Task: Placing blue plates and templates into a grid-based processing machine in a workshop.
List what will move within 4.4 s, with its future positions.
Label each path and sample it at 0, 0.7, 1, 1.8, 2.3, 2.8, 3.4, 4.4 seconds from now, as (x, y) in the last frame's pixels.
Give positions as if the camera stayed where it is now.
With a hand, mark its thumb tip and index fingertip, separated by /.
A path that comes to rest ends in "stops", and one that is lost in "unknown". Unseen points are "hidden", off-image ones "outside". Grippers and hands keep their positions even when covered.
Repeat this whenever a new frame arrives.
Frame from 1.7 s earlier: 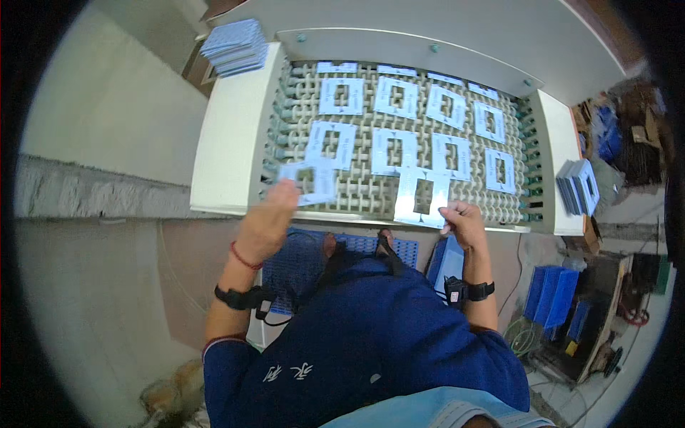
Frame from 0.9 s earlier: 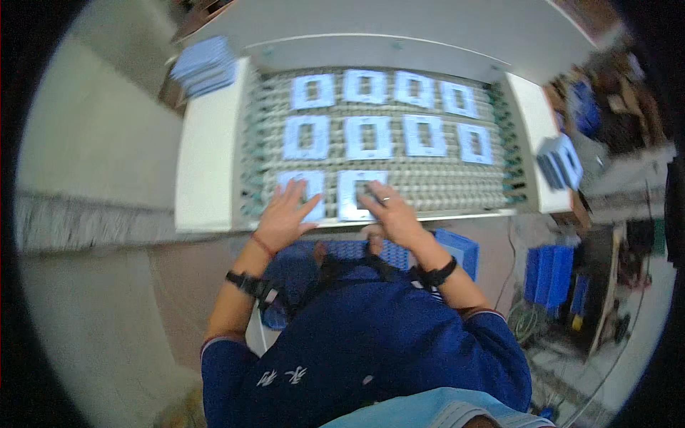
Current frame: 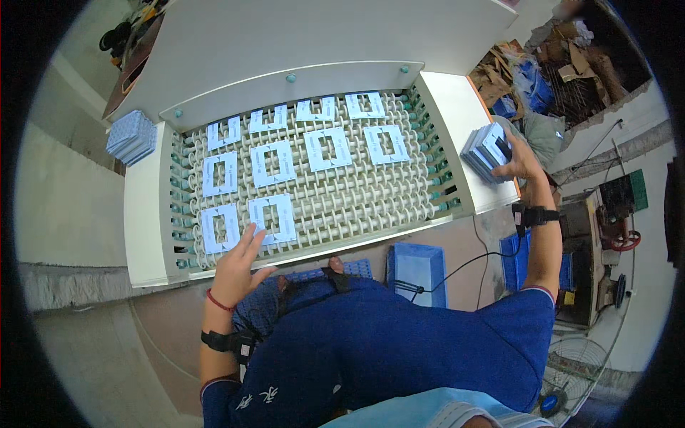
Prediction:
stack of blue plates: (493, 149) (353, 195) (198, 255) (153, 268) (245, 243) (257, 239) (259, 232) (221, 268)
blue slotted plate: hidden hidden hidden hidden hidden (321, 161) (286, 116) (286, 116)
blue slotted plate: hidden hidden hidden hidden hidden hidden (373, 139) (267, 131)
left hand: (273, 272)/(263, 235) (295, 257)/(287, 221) (193, 263)/(188, 245) (153, 298)/(150, 266) (237, 261)/(242, 235) (249, 252)/(255, 233) (244, 247)/(254, 227) (214, 282)/(217, 261)
right hand: (500, 178)/(506, 133) (358, 237)/(370, 173) (211, 279)/(214, 219) (164, 287)/(171, 254) (274, 252)/(283, 245) (345, 169)/(360, 156) (396, 150)/(398, 150) (240, 208)/(247, 215)

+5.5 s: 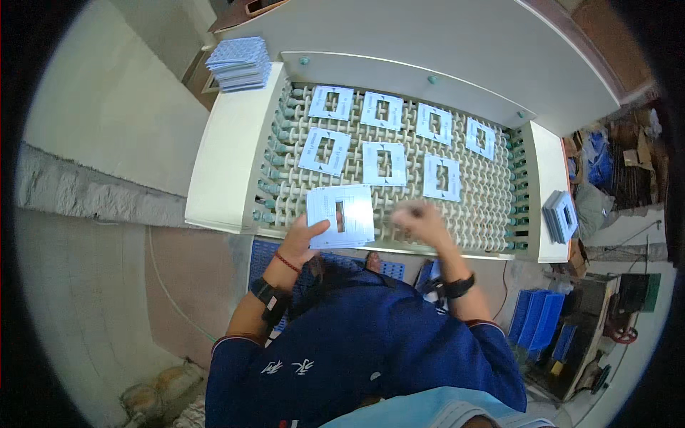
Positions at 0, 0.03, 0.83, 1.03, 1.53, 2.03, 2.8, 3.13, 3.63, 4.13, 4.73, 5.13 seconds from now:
stack of blue plates: (340, 216) (344, 216) (309, 244) (298, 248) (302, 228) (305, 234) (313, 234) (291, 250) (299, 237) (304, 236) (322, 234) (325, 241)
blue slotted plate: hidden hidden (440, 176) (318, 203) (304, 179) stops
blue slotted plate: hidden hidden hidden hidden (316, 222) (384, 139) stops
blue slotted plate: hidden hidden hidden hidden hidden (436, 190) (434, 138) stops
blue slotted plate: hidden hidden hidden hidden hidden (451, 193) (474, 152) stops
blue slotted plate: hidden hidden hidden hidden hidden hidden (364, 214) (314, 215) (316, 187) stops
blue slotted plate: hidden hidden hidden hidden hidden hidden hidden hidden (345, 222) (388, 194) stops
blue slotted plate: hidden hidden hidden hidden hidden hidden hidden hidden hidden (440, 205) (438, 184) (438, 184)
blue slotted plate: hidden hidden hidden hidden hidden hidden hidden hidden hidden (452, 209) (476, 196) (476, 196)
blue slotted plate: hidden hidden hidden hidden hidden hidden hidden hidden hidden hidden (446, 220) (344, 242)
left hand: (327, 227)/(332, 211) (331, 225)/(336, 210) (290, 259)/(299, 237) (281, 262)/(288, 237) (298, 237)/(302, 218) (295, 241)/(299, 225) (298, 242)/(309, 226) (273, 261)/(284, 244) (293, 242)/(300, 231) (298, 239)/(302, 228) (303, 239)/(312, 225) (307, 247)/(312, 234)
right hand: (403, 217)/(407, 212) (383, 230)/(385, 224) (462, 197)/(458, 200) (353, 213)/(352, 217) (363, 215)/(368, 223) (470, 200)/(474, 205) (385, 231)/(387, 236) (343, 228)/(344, 235) (377, 228)/(384, 240) (465, 219)/(472, 229) (464, 234)/(462, 236) (363, 251)/(363, 254)

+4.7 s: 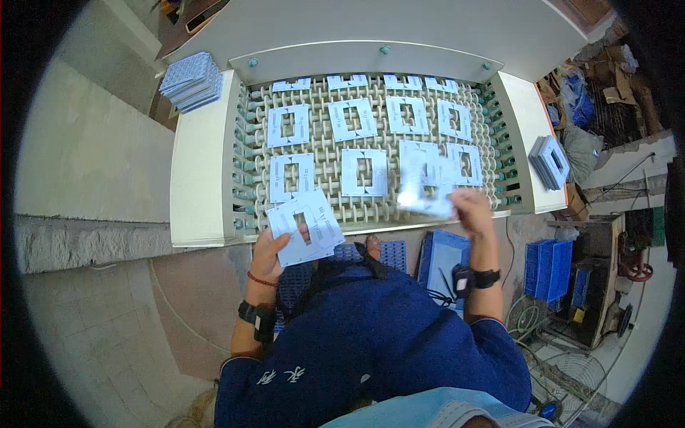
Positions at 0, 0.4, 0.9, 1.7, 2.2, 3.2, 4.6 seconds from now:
stack of blue plates: (305, 228) (310, 234) (283, 253) (294, 239) (315, 230) (319, 229) (285, 245)
blue slotted plate: (426, 188) (323, 230) (316, 217) (279, 104) stops
blue slotted plate: hidden hidden hidden (368, 200) (369, 191) (367, 170) (334, 103)
blue slotted plate: hidden hidden hidden hidden (393, 190) (391, 100) (391, 100)
left hand: (287, 237)/(294, 220) (293, 244)/(296, 230) (258, 269)/(272, 249) (283, 243)/(287, 231) (305, 235)/(308, 223) (307, 235)/(309, 222) (269, 257)/(272, 237)
right hand: (452, 200)/(450, 202) (350, 237)/(351, 239) (350, 220)/(353, 226) (399, 197)/(407, 201) (374, 217)/(374, 170) (365, 201)/(368, 156) (351, 217)/(353, 221)

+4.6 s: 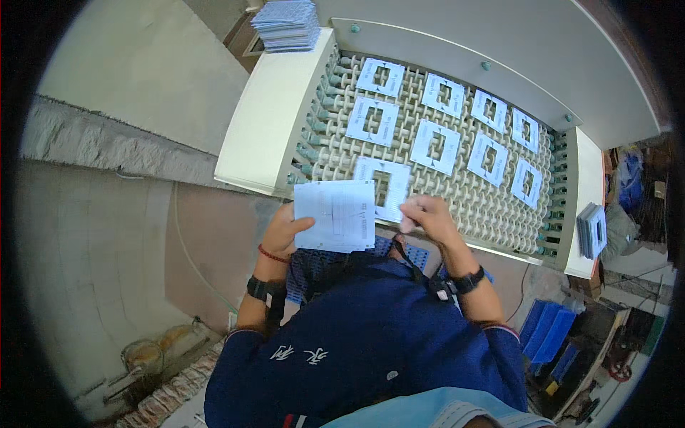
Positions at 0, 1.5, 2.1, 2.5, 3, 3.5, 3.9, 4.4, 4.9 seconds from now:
stack of blue plates: (334, 215) (355, 202) (351, 207) (351, 209) (340, 214) (321, 219) (337, 209) (354, 201) (409, 206)
blue slotted plate: (382, 188) (386, 91) stops
blue slotted plate: hidden (406, 172) (414, 159) (447, 97) stops
blue slotted plate: hidden (525, 211) (532, 146) stops
blue slotted plate: hidden hidden (371, 202) (371, 205) (375, 221) (369, 179) (370, 153) stops
blue slotted plate: hidden hidden hidden hidden hidden hidden hidden (434, 178) (458, 159)
blue slotted plate: hidden hidden hidden hidden hidden hidden hidden (450, 183) (507, 179)
left hand: (314, 222)/(322, 203) (350, 201)/(351, 194) (337, 215)/(339, 201) (339, 214)/(343, 203) (338, 221)/(344, 214) (304, 228)/(316, 214) (323, 213)/(331, 205) (341, 197)/(349, 194) (396, 200)/(405, 201)
right hand: (405, 211)/(405, 216) (538, 226)/(534, 226) (405, 200)/(413, 173) (406, 204)/(412, 193) (383, 236)/(388, 234) (385, 189)/(396, 181) (390, 200)/(396, 196) (469, 197)/(467, 206) (433, 230)/(429, 228)

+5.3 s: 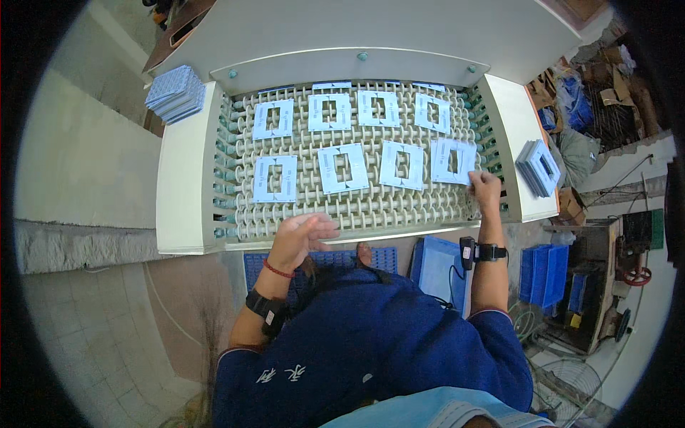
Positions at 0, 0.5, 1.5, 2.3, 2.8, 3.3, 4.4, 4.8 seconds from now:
stack of blue plates: (541, 167) (541, 167) (558, 162) (264, 230) (258, 244) (268, 229) (301, 224) (297, 231)
blue slotted plate: (453, 162) (405, 106) stops
blue slotted plate: hidden (374, 207) (283, 211) (276, 194) (264, 187) (254, 162) stops
blue slotted plate: hidden hidden hidden hidden hidden (293, 188) (321, 147) (321, 147)
blue slotted plate: hidden hidden hidden hidden hidden hidden (434, 155) (382, 151)
left hand: (316, 220)/(328, 220) (355, 218)/(364, 214) (277, 219)/(273, 217) (259, 247)/(257, 219) (249, 258)/(251, 237) (253, 238)/(263, 221) (290, 239)/(293, 215) (282, 248)/(289, 229)
right hand: (472, 175)/(470, 182) (400, 221)/(398, 219) (554, 187)/(575, 162) (288, 266)/(296, 213) (294, 203)/(299, 176) (335, 190)/(337, 199) (451, 169)/(460, 169) (341, 226)/(345, 230)

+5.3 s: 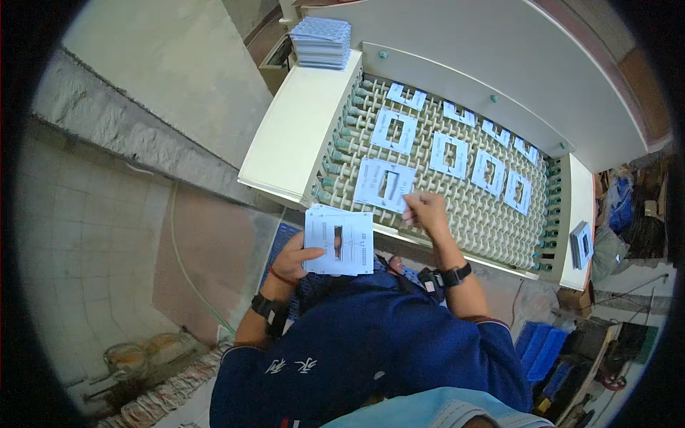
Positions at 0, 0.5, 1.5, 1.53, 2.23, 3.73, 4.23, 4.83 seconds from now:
stack of blue plates: (339, 242) (390, 226) (394, 224) (394, 223) (352, 227) (399, 229) (367, 233) (352, 229)
blue slotted plate: (375, 183) (403, 159) stops
blue slotted plate: (393, 186) (452, 176) stops
blue slotted plate: hidden hidden hidden hidden (419, 206) (446, 178) stops
blue slotted plate: hidden hidden hidden hidden hidden (412, 228) (417, 216) (378, 193)
left hand: (323, 253)/(334, 234) (376, 232)/(383, 218) (385, 232)/(388, 214) (384, 232)/(387, 215) (338, 238)/(345, 221) (383, 236)/(387, 216) (354, 243)/(360, 225) (333, 237)/(342, 221)
right hand: (412, 199)/(410, 208) (427, 233)/(427, 236) (425, 243)/(423, 243) (422, 243)/(421, 243) (431, 225)/(430, 233) (434, 250)/(431, 251) (437, 239)/(435, 241) (399, 220)/(398, 230)

